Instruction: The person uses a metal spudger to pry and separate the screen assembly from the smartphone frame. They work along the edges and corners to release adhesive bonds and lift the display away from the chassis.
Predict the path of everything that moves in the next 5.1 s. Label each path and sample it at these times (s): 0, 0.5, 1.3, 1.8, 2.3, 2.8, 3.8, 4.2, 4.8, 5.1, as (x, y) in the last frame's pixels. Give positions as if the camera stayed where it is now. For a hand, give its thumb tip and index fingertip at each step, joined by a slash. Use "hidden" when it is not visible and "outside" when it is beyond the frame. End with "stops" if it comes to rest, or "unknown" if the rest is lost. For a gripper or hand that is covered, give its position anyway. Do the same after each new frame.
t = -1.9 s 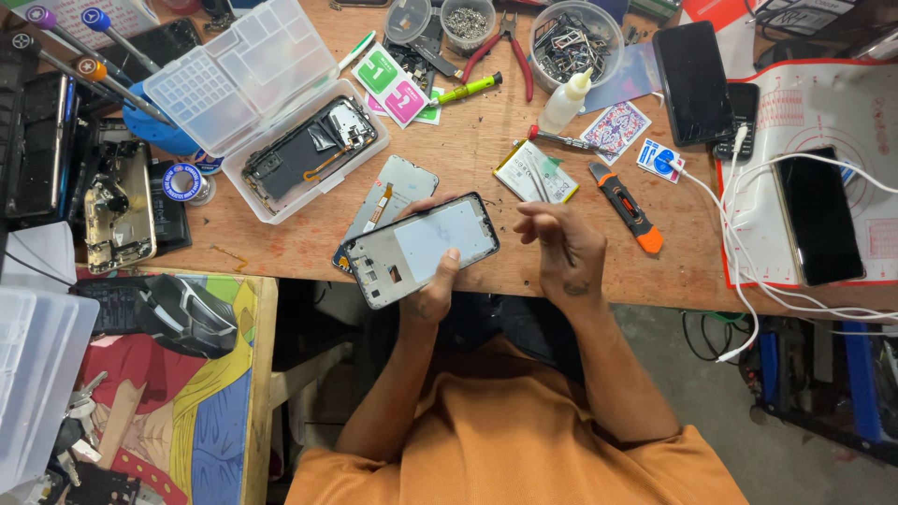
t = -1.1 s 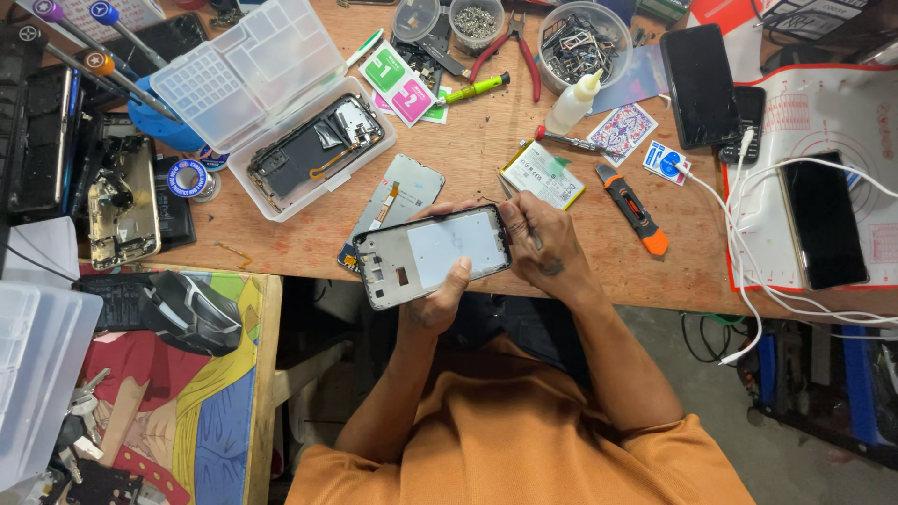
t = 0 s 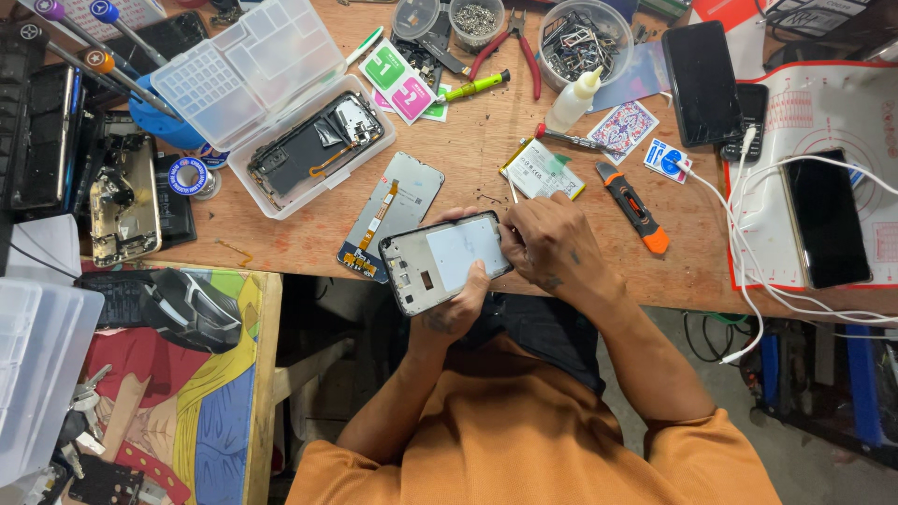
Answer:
smartphone frame: (445, 262) (439, 259) (437, 257) (432, 246) (451, 261) (448, 253) (443, 243) stops
thin metal spudger: (516, 203) (513, 197) (521, 190) (543, 215) (528, 214) (516, 193) (541, 265) (537, 267) (528, 255) (527, 256)
left hand: (477, 265)/(457, 214) (470, 265)/(453, 212) (471, 263)/(457, 212) (460, 259)/(449, 203) (480, 268)/(464, 210) (476, 260)/(464, 212) (472, 248)/(458, 215) stops
right hand: (505, 228)/(516, 229) (507, 227)/(514, 224) (510, 207)/(517, 208) (520, 216)/(519, 208) (510, 225)/(513, 217) (504, 226)/(512, 219) (532, 251)/(536, 245) (523, 252)/(528, 249) (515, 240)/(519, 238) (513, 240)/(521, 241)

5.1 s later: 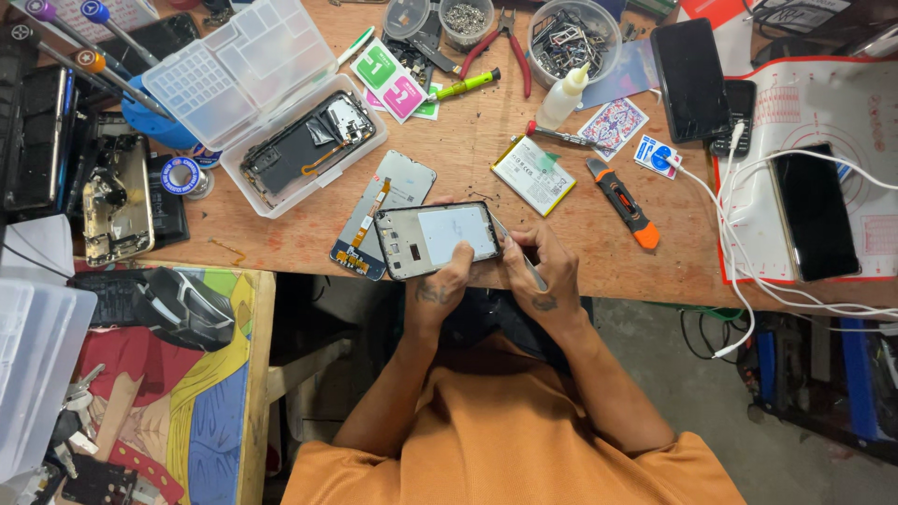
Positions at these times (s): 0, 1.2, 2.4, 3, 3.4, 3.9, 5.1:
smartphone frame: (436, 240) (434, 188) (436, 189) (439, 191) (443, 201) (442, 202) (449, 205)
thin metal spudger: (522, 254) (518, 260) (558, 241) (581, 234) (544, 232) (534, 231) (535, 228)
left hand: (464, 245)/(458, 218) (455, 213)/(459, 209) (463, 202)/(463, 226) (465, 207)/(465, 221) (477, 221)/(472, 223) (467, 236)/(473, 215) (475, 242)/(480, 219)
right hand: (508, 239)/(516, 239) (511, 248)/(517, 246) (553, 232)/(546, 229) (576, 224)/(566, 215) (514, 230)/(519, 236) stops

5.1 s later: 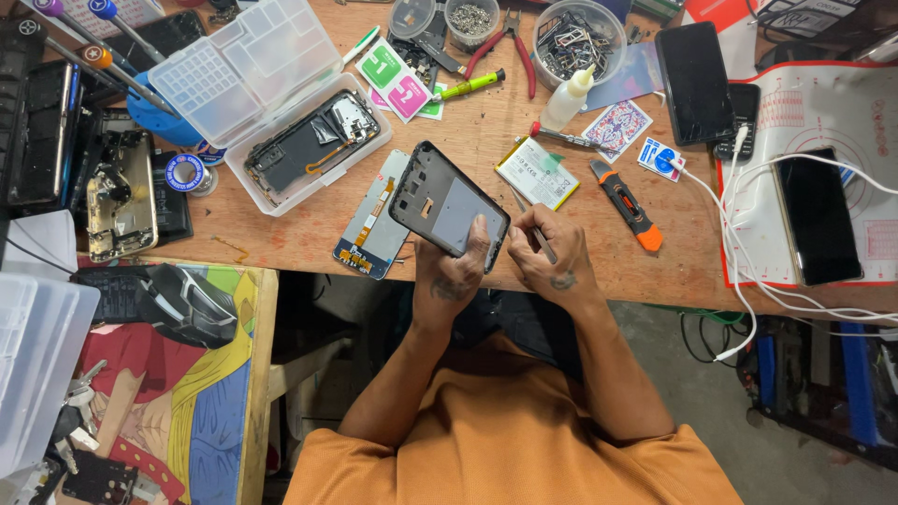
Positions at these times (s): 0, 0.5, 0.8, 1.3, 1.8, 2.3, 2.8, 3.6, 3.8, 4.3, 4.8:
smartphone frame: (449, 205) (445, 205) (445, 205) (461, 209) (471, 211) (473, 210) (473, 210) (473, 210) (473, 210) (472, 212) (460, 191)
thin metal spudger: (535, 229) (542, 229) (549, 231) (569, 228) (567, 229) (572, 230) (629, 219) (633, 209) (555, 227) (540, 232) (568, 229)
left hand: (475, 242)/(480, 219) (475, 239)/(476, 219) (475, 235)/(476, 217) (488, 229)/(472, 225) (486, 239)/(428, 187) (520, 246)/(513, 219) (515, 233)/(501, 243) (501, 240)/(499, 248) (451, 235)/(435, 211) (476, 227)/(445, 190) (458, 214)/(445, 190)
right hand: (513, 230)/(516, 238) (520, 229)/(521, 236) (523, 230)/(527, 238) (547, 228)/(537, 219) (569, 228)/(546, 211) (571, 226)/(548, 221) (633, 213)/(602, 218) (618, 204)/(593, 215) (536, 228)/(534, 217) (521, 232)/(515, 219) (559, 221)/(539, 216)

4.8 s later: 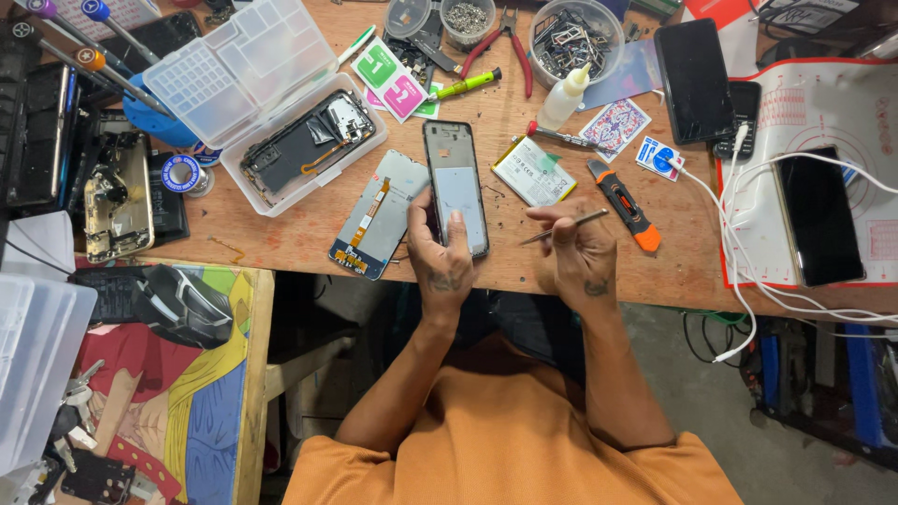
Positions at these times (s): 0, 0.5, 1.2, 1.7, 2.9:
thin metal spudger: (564, 227) (528, 272) (517, 284) (505, 278) (515, 281)
left hand: (454, 213)/(441, 189) (450, 220)/(429, 190) (456, 222)/(430, 184) (452, 222)/(423, 184) (458, 225)/(430, 188)
right hand: (555, 219)/(535, 215) (510, 261)/(523, 265) (505, 266)/(510, 270) (501, 272)/(495, 273) (504, 268)/(509, 268)

